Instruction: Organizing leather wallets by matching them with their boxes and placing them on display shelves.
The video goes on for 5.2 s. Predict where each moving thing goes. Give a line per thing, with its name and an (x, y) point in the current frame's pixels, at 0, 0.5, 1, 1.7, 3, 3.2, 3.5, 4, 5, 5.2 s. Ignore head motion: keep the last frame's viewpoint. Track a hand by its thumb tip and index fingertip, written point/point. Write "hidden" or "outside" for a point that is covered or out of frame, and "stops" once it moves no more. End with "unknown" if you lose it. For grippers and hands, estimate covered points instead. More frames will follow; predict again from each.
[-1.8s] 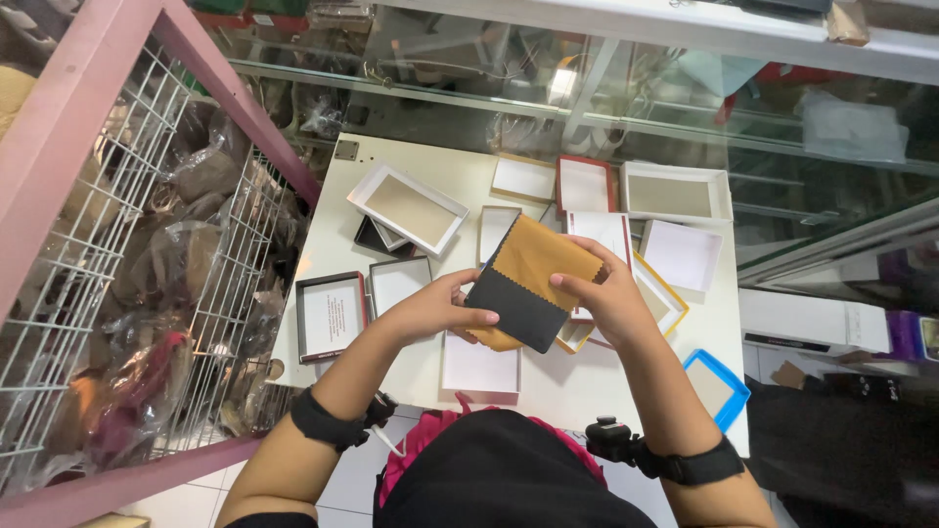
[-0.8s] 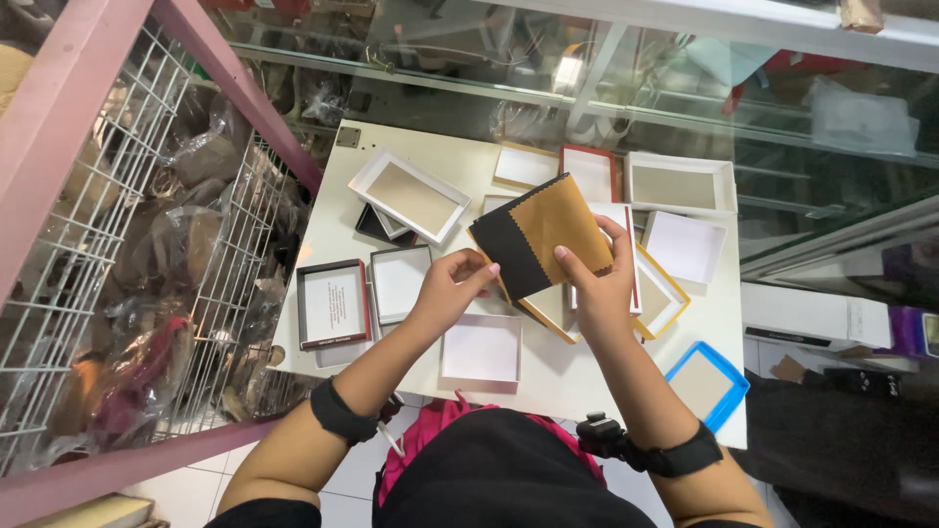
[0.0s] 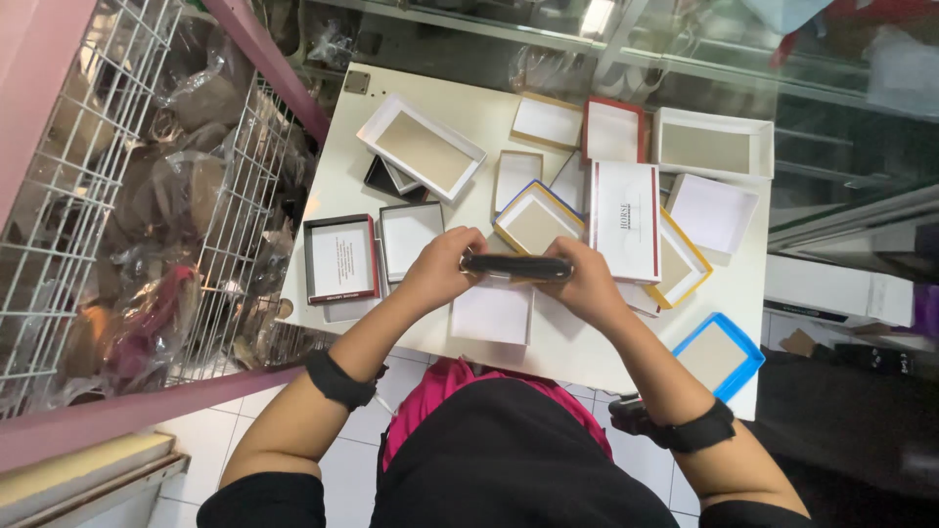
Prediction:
black wallet in mustard cloth wrap: (516, 265) (505, 313) (499, 309) (499, 288) (505, 296) (507, 295) (509, 296) (525, 300) (518, 289) (525, 294)
small white box tray: (491, 312) (491, 312) (491, 312) (491, 312) (504, 287) (505, 287) (503, 287) (501, 284) (509, 293) (509, 293)
left hand: (487, 274)/(481, 249) (467, 322)/(496, 301) (457, 315)/(483, 291) (480, 295)/(456, 281) (483, 316)/(486, 269) (476, 325)/(485, 266) (464, 309)/(464, 289) (469, 295)/(468, 292) (474, 306)/(481, 281) (480, 301)/(482, 239)
right hand: (534, 285)/(547, 261) (519, 320)/(521, 308) (517, 323)/(516, 304) (524, 296)/(528, 270) (531, 326)/(530, 311) (529, 322)/(531, 312) (532, 321)/(534, 313) (542, 328)/(537, 321) (542, 323)/(542, 314) (546, 320)/(553, 300)

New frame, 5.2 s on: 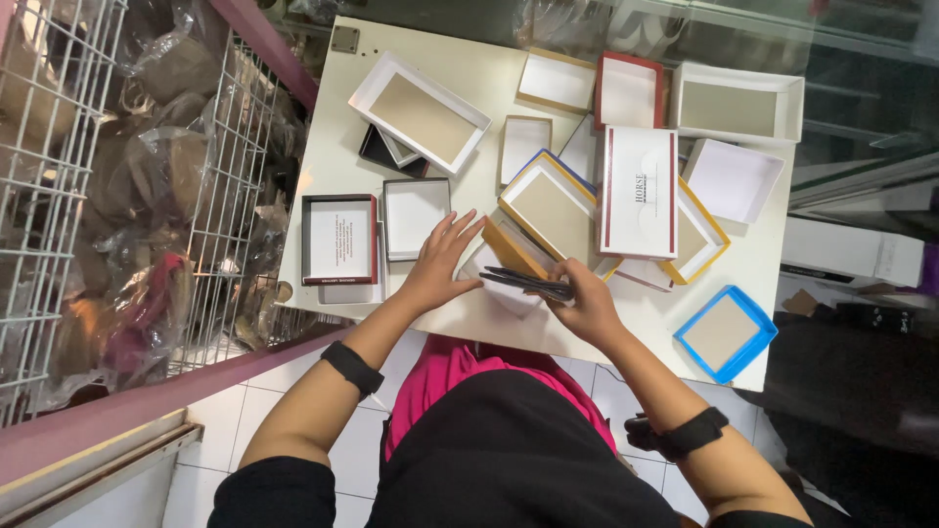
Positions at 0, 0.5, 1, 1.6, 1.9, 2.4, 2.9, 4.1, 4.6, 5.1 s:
black wallet in mustard cloth wrap: (525, 273) (520, 274) (521, 271) (534, 272) (535, 266) (530, 264) (508, 258) (509, 275) (496, 283) (491, 285)
small white box tray: (505, 277) (505, 277) (505, 277) (505, 277) (505, 277) (505, 277) (505, 277) (495, 264) (494, 276) (482, 276)
left hand: (478, 281)/(479, 217) (489, 281)/(500, 257) (495, 260)/(493, 253) (493, 242)/(502, 261) (504, 274)/(507, 258) (504, 258)/(507, 254) (491, 252)/(500, 254) (469, 256)/(467, 233) (469, 265)/(474, 245) (470, 287)/(468, 271)
right hand: (548, 299)/(554, 279) (553, 290)/(557, 266) (556, 271)/(555, 251) (558, 266)/(561, 244) (552, 258)/(584, 235) (550, 261)/(570, 228) (534, 289)/(516, 254) (524, 315)/(504, 306) (518, 321)/(496, 315) (509, 320)/(499, 312)

